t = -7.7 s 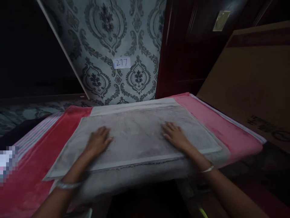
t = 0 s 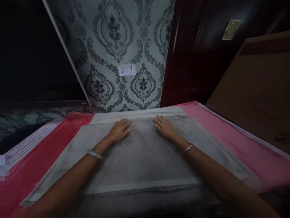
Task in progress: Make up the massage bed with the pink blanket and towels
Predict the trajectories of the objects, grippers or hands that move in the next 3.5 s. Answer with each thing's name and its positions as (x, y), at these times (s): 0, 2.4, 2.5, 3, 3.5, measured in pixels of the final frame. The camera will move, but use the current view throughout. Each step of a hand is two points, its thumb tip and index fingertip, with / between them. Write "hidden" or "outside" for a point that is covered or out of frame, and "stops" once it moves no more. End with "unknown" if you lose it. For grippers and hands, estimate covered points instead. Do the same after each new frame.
small grey towel: (140, 151) hidden (161, 148) (163, 150) (158, 150)
right hand: (157, 125)/(154, 119) (177, 140)/(175, 134) (177, 140)/(175, 134) (178, 140)/(176, 133) (153, 143)/(156, 135)

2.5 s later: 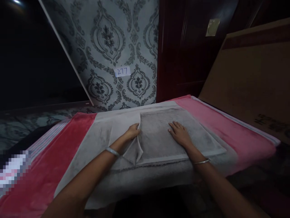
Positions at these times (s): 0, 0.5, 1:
left hand: (141, 131)/(143, 124) (140, 129)/(141, 126) (116, 144)/(114, 138)
right hand: (170, 129)/(169, 124) (170, 129)/(169, 124) (148, 132)/(151, 126)

